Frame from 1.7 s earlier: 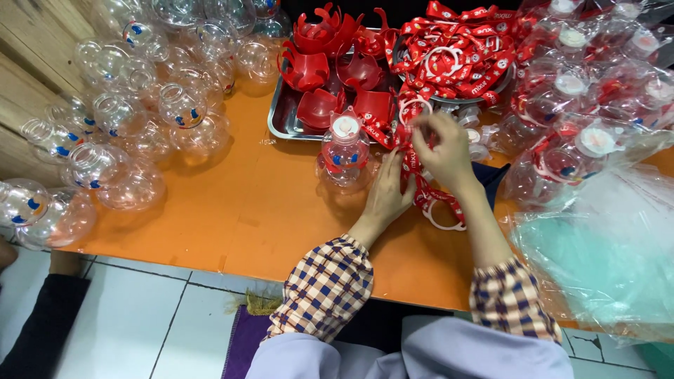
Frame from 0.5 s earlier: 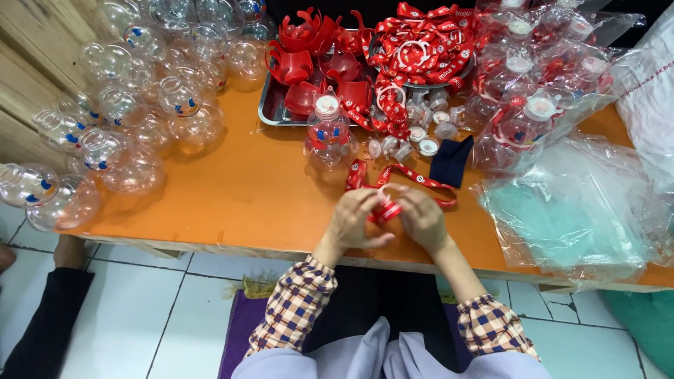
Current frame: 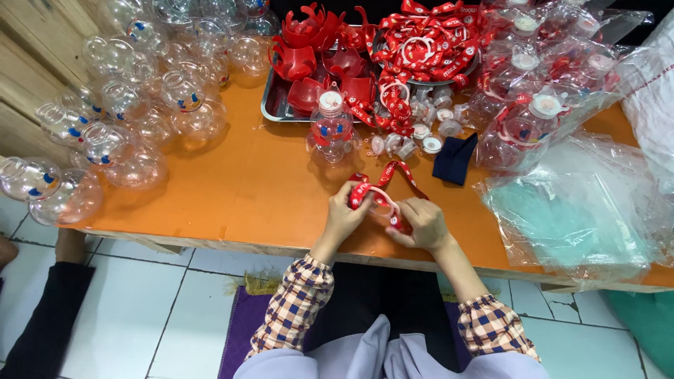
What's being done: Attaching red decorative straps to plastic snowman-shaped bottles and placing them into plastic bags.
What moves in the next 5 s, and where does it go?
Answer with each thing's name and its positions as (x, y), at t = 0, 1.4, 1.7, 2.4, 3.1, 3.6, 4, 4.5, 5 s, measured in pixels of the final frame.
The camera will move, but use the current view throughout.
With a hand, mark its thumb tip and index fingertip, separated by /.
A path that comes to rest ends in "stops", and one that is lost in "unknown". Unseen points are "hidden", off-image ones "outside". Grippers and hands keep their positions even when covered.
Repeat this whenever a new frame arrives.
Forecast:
red printed strap with pale ring: (383, 196) (382, 198) (386, 198) (395, 177) (388, 177) (384, 185) (374, 186) (372, 194) (371, 193)
left hand: (371, 195)/(366, 186) (367, 213)/(373, 201) (376, 209)/(386, 196) (330, 163)/(334, 138) (315, 175)/(314, 168) (312, 172)/(309, 163) (295, 166)/(294, 159) (315, 173)/(316, 165) (312, 174)/(318, 171)
right hand: (384, 229)/(394, 208) (412, 210)/(408, 198) (412, 224)/(398, 182) (454, 188)/(458, 175) (470, 169)/(467, 169) (455, 178)/(460, 176) (457, 184)/(462, 182) (387, 201)/(391, 179) (350, 204)/(351, 172)

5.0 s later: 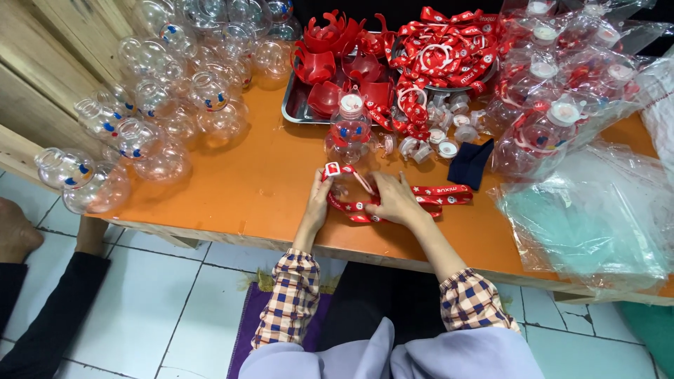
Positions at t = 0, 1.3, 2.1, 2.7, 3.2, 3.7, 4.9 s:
red printed strap with pale ring: (388, 197) (397, 185) (395, 197) (405, 199) (404, 201) (407, 200) (411, 205)
left hand: (331, 176)/(337, 174) (329, 182)/(327, 181) (334, 186)/(337, 187) (348, 194)/(355, 197) (354, 194)/(357, 193) (346, 188)/(349, 203) (376, 218)/(363, 182)
right hand: (366, 208)/(368, 176) (478, 179)/(460, 155) (470, 198)/(467, 179) (352, 207)/(350, 190) (369, 209)/(370, 191) (378, 207)/(382, 190) (386, 199)/(386, 183)

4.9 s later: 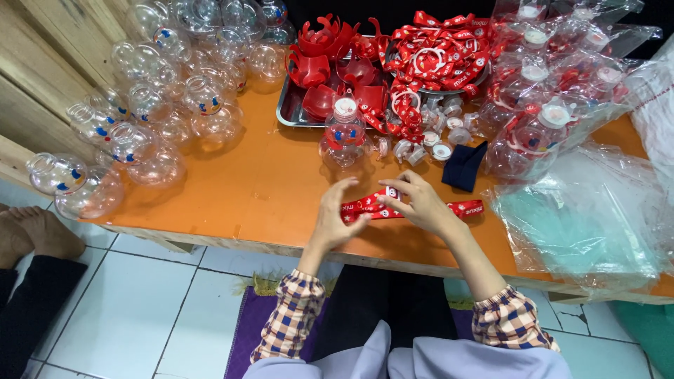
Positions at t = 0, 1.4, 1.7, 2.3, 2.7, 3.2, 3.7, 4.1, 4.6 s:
red printed strap with pale ring: (406, 206) (395, 195) (390, 189) (392, 187) (385, 189) (396, 194) (392, 192) (388, 201) (388, 196)
left hand: (372, 220)/(358, 184) (375, 171)/(389, 166) (356, 163)/(368, 156) (332, 168)/(336, 158) (322, 165)/(336, 156) (338, 173)/(347, 171) (333, 171)/(346, 166) (363, 171)/(371, 163) (356, 173)/(367, 168)
right hand: (382, 200)/(382, 184) (377, 214)/(383, 184) (409, 198)/(409, 185) (453, 185)/(449, 177) (430, 209)/(438, 185) (461, 185)/(454, 188) (462, 195)/(456, 197) (392, 216)/(391, 168) (398, 203)/(398, 170)

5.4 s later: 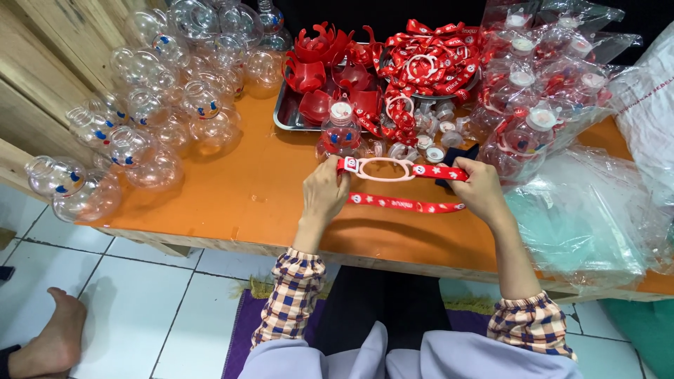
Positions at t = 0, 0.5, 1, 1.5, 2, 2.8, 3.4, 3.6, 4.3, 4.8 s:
red printed strap with pale ring: (398, 181) (393, 191) (387, 192) (390, 196) (393, 191) (407, 187) (407, 185) (410, 184) (379, 166) (373, 165)
clear snowman bottle with white cap: (340, 137) (340, 137) (340, 137) (340, 137) (340, 137) (380, 189) (383, 193) stops
left hand: (345, 172)/(343, 168) (334, 192)/(325, 189) (327, 194)/(327, 185) (331, 207)/(323, 178) (360, 164)/(313, 126) (387, 220)/(358, 176) (391, 222)/(363, 181) (391, 231)/(364, 187) stops
right hand: (444, 176)/(455, 182) (443, 176)/(452, 190) (451, 198)/(452, 191) (457, 199)/(454, 185) (379, 203)/(379, 188) (399, 200)/(403, 177) (401, 193)/(399, 188) (403, 180)/(398, 173) (415, 164)/(410, 157) (406, 173)/(402, 167)

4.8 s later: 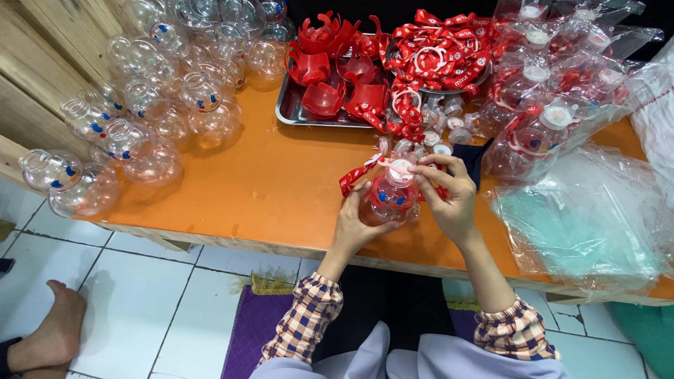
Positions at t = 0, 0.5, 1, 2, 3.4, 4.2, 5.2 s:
red printed strap with pale ring: (381, 165) (380, 164) (382, 178) (386, 183) (399, 185) (400, 189) (409, 183)
left hand: (398, 228)/(370, 186) (397, 227)/(367, 184) (398, 226)/(369, 185) (359, 147)/(359, 128) (383, 171)/(372, 177) (385, 174)/(380, 175) (392, 165)/(380, 170)
right hand: (415, 174)/(412, 168) (409, 160)/(406, 153) (403, 189)/(402, 185) (406, 187)/(410, 173) (418, 162)/(413, 169) (420, 169)/(415, 174) (425, 167)/(421, 165)

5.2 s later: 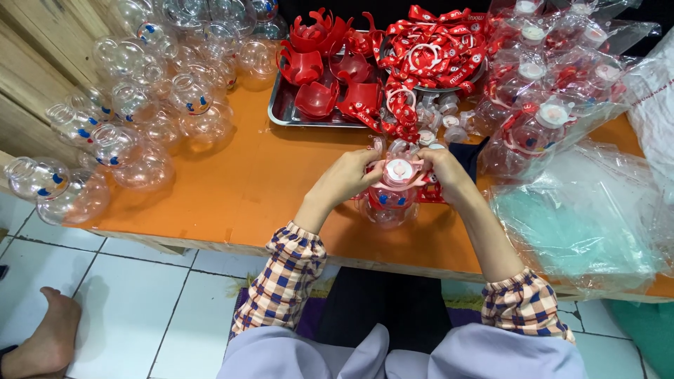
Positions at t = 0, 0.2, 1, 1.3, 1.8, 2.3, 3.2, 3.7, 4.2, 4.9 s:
red printed strap with pale ring: (402, 184) (405, 184) (399, 184) (398, 182) (393, 190) (394, 192) (396, 191) (407, 196) (401, 192) (406, 199)
left hand: (384, 166)/(373, 171) (383, 169)/(373, 173) (377, 173)/(379, 180) (374, 172)/(376, 181) (372, 184)/(371, 189) (368, 188)/(368, 197) (395, 220)/(383, 171) (392, 216)/(382, 169) (402, 211)/(377, 186) (398, 212)/(376, 196)
right hand: (418, 167)/(414, 166) (411, 156)/(414, 161) (412, 164)/(407, 171) (412, 167)/(406, 168) (412, 175)/(411, 184) (407, 179)/(407, 182) (433, 169)/(433, 163) (413, 197)/(412, 178) (418, 186)/(417, 176) (418, 204)/(417, 196)

